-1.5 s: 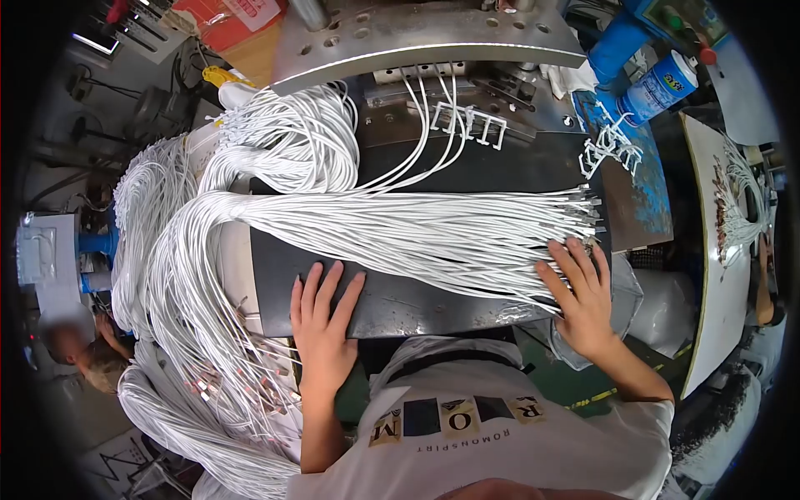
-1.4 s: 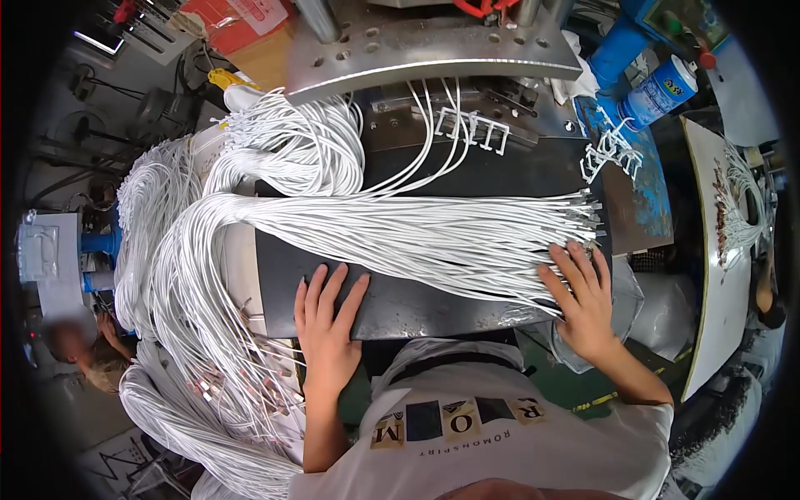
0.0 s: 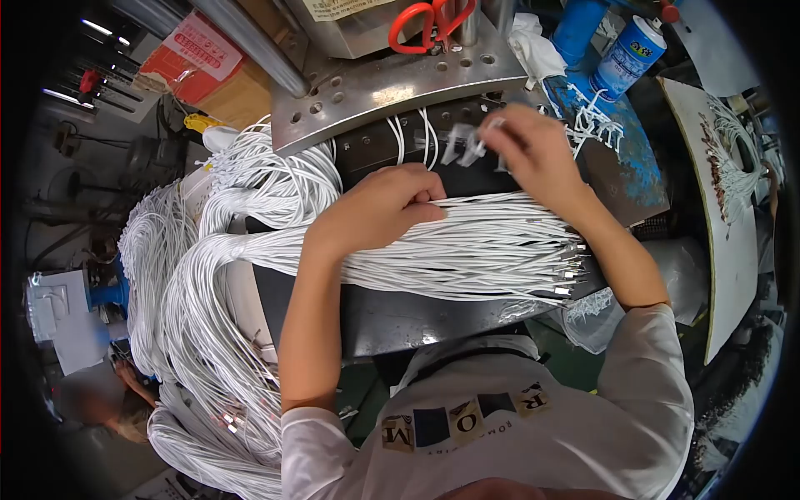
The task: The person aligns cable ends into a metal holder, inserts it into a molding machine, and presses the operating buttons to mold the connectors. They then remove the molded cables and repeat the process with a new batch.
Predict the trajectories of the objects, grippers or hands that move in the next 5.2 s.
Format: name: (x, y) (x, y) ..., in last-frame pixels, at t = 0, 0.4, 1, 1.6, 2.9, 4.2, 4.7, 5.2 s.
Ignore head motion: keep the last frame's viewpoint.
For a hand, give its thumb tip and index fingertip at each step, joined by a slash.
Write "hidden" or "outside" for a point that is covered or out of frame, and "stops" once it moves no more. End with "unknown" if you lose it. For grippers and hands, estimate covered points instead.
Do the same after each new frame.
white plastic molding runner: (468, 144) (550, 106) (565, 114) stops
metal connector holder bar: hidden (487, 145) (469, 140) (462, 136) (474, 129) (498, 125) (482, 127) (469, 130)
small bunch of white cables: (438, 203) (442, 191) (522, 253) (469, 214) (461, 227) (458, 217) (472, 222) (473, 222)
left hand: (441, 214)/(434, 204) (437, 204)/(433, 198) (540, 264)/(548, 277) (493, 179)/(501, 179) (496, 176)/(489, 189) (472, 158)/(479, 160) (481, 165)/(489, 164) (485, 165)/(490, 170)
right hand: (491, 136)/(495, 128) (559, 118)/(564, 103) (513, 134)/(510, 138) (511, 133)/(477, 108) (506, 150)/(498, 149) (504, 145)/(496, 121) (502, 149)/(490, 127) (492, 156)/(481, 131)

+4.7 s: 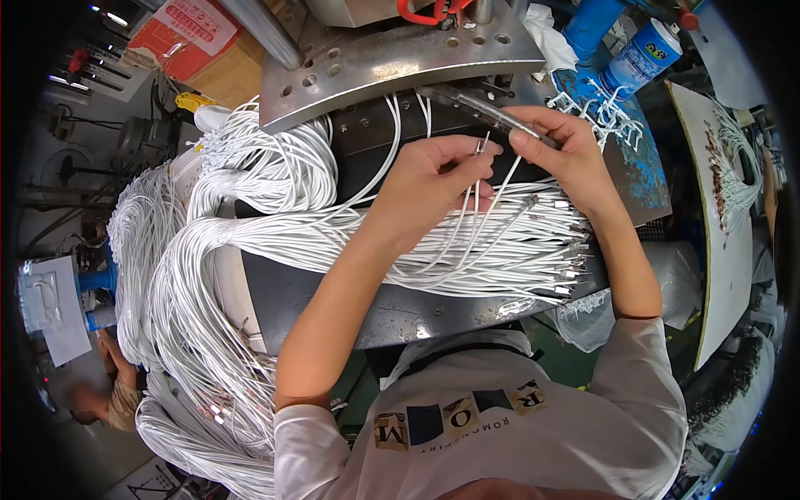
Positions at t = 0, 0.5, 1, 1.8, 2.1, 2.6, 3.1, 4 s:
metal connector holder bar: (492, 115) (479, 117) (476, 124) (479, 127) (486, 117) (497, 110) (482, 119) (501, 145)
small bunch of white cables: (475, 215) (477, 215) (476, 220) (480, 219) (486, 182) (503, 211) (482, 211) (495, 208)
left hand: (489, 155)/(496, 154) (493, 155)/(497, 161) (493, 159)/(497, 164) (477, 140)/(488, 157) (536, 241)/(539, 215) (511, 190)/(510, 177) (471, 142)/(480, 154) (466, 138)/(456, 129)
right hand: (511, 139)/(499, 115) (501, 146)/(490, 119) (500, 152)/(488, 126) (505, 148)/(497, 126) (507, 140)/(502, 122) (520, 135)/(510, 115) (511, 140)/(500, 120) (526, 161)/(519, 142)

